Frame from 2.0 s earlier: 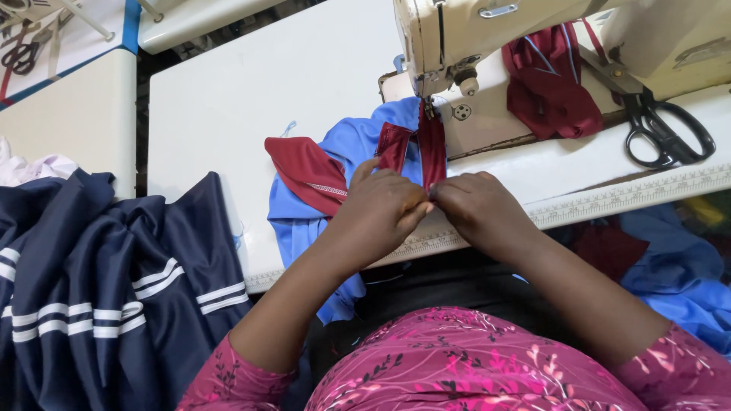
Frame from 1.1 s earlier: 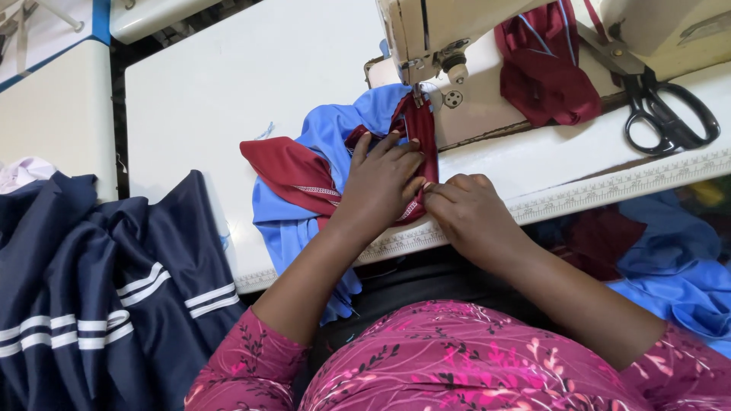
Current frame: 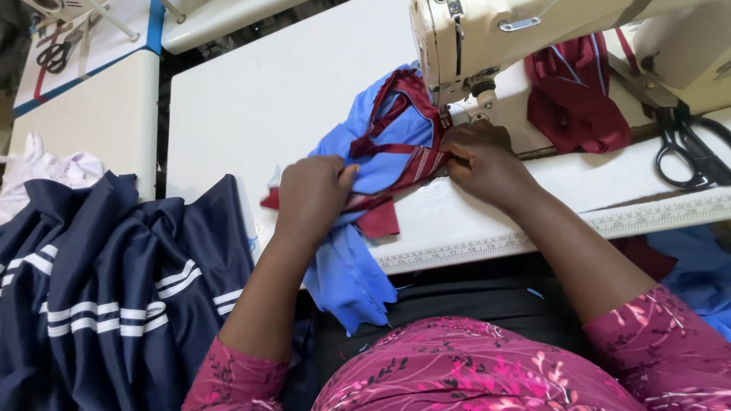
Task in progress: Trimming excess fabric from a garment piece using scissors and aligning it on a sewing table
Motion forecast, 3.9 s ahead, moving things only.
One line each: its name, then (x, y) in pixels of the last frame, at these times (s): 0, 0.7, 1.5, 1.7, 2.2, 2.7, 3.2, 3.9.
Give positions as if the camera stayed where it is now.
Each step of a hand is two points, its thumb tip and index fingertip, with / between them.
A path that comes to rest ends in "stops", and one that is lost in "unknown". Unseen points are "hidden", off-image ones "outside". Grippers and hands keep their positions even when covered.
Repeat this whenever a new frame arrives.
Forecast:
blue shirt with maroon collar: (368, 183) (360, 204) (377, 221) (372, 212) (344, 181) (344, 180) (345, 182) (349, 185)
left hand: (360, 165)/(340, 180) (348, 159)/(361, 149) (363, 188)/(368, 193) (374, 192)/(379, 195) (380, 220)/(384, 224) (380, 226)/(382, 226) (382, 228)/(387, 227) (443, 173)/(443, 154)
right hand: (449, 157)/(444, 155) (444, 163)/(443, 154) (418, 214)/(419, 191) (360, 261)/(362, 228) (416, 206)/(430, 203) (439, 146)/(438, 145) (445, 156)/(430, 147) (457, 193)/(451, 187)

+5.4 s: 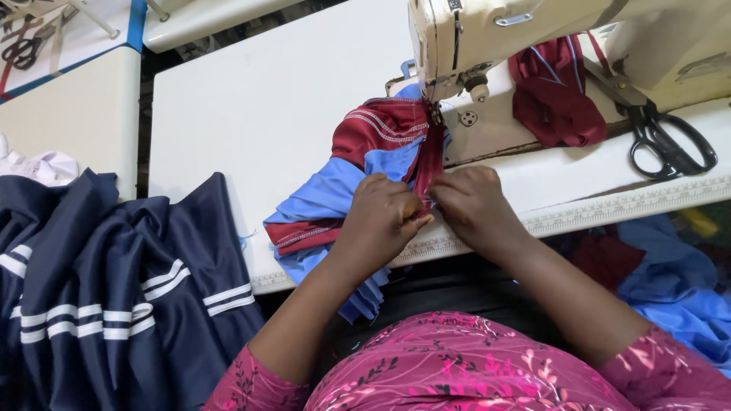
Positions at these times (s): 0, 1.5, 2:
blue shirt with maroon collar: (348, 188) (347, 164) (360, 169)
left hand: (432, 222)/(419, 216) (428, 149)/(432, 139) (444, 185)/(449, 178)
right hand: (435, 197)/(431, 195) (453, 144)/(439, 134) (465, 178)/(452, 171)

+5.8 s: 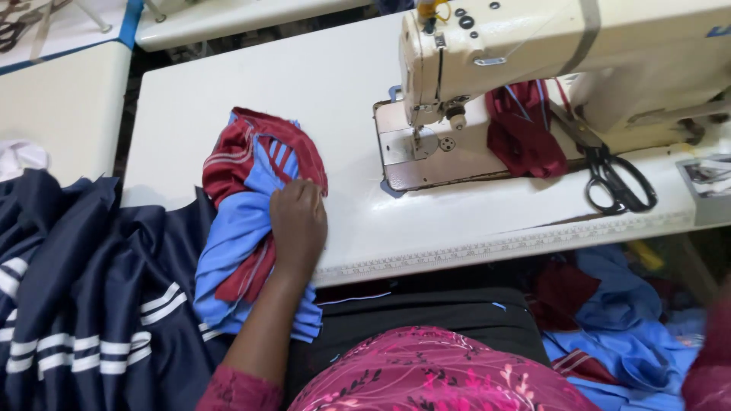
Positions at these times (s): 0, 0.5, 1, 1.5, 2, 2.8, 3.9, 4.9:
blue shirt with maroon collar: (251, 211) (262, 231) (244, 241) (262, 240) (393, 297) (390, 342) hidden hidden
blue and maroon collarless shirt piece: hidden hidden hidden hidden hidden hidden (560, 399) (391, 371)
large black-handled scissors: (598, 156) (604, 227) (389, 276) (616, 247) (612, 168) stops
left hand: (319, 194)/(321, 190) (322, 226)/(326, 206) (310, 226)/(314, 210) (326, 212)/(325, 207) (381, 315)/(379, 311) (284, 318)/(275, 312) (514, 355)/(515, 330) (282, 265)/(283, 258)

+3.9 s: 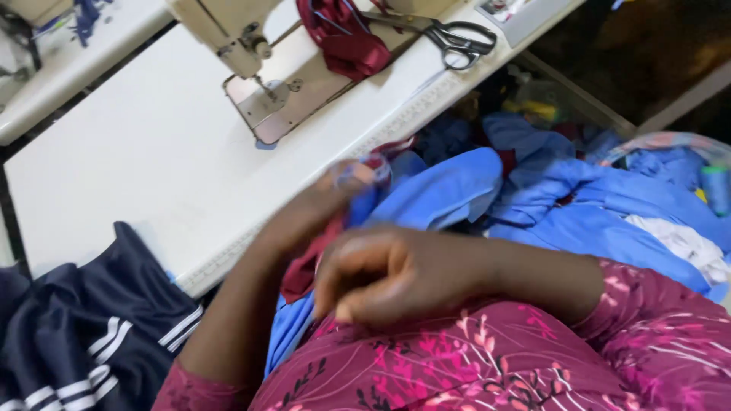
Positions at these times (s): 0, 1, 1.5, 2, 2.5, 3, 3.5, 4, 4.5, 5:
blue and maroon collarless shirt piece: (417, 205) (243, 241) (246, 253) (279, 246) (282, 242) (276, 240) (287, 232) (183, 262) (273, 228) (268, 223)
left hand: (349, 184)/(371, 178) (79, 189)/(85, 187) (122, 198)/(128, 197) (162, 244)/(163, 244) (172, 244)/(170, 246) (177, 238)/(175, 240) (222, 247)/(230, 220) (49, 212)/(60, 229) (219, 164)/(208, 167) (264, 176)/(245, 169)
right hand: (356, 298)/(335, 291) (289, 125)/(311, 148) (298, 216)/(294, 208) (349, 192)/(345, 181) (341, 205)/(337, 175) (327, 210)/(332, 199) (325, 192)/(324, 183) (291, 207)/(294, 205) (301, 176)/(302, 167) (296, 177)/(294, 170)

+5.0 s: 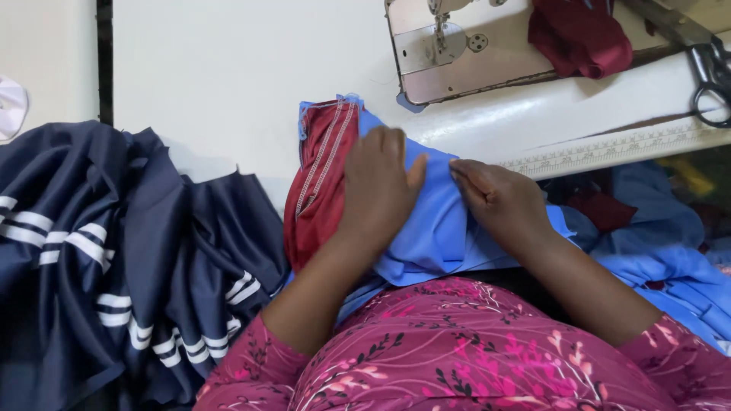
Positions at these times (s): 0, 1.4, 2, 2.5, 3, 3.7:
large black-handled scissors: (699, 48) (582, 204) (560, 201) (565, 203) (546, 199) (668, 60)
left hand: (415, 155)/(397, 137) (455, 180)/(399, 147) (455, 182)/(398, 148) (451, 187)/(399, 151) (455, 182)/(398, 149) (366, 175)/(346, 165)
right hand: (452, 174)/(450, 162) (587, 266)/(647, 266) (568, 255)/(616, 256) (564, 271)/(636, 261) (553, 255)/(602, 264) (657, 132)/(680, 110)

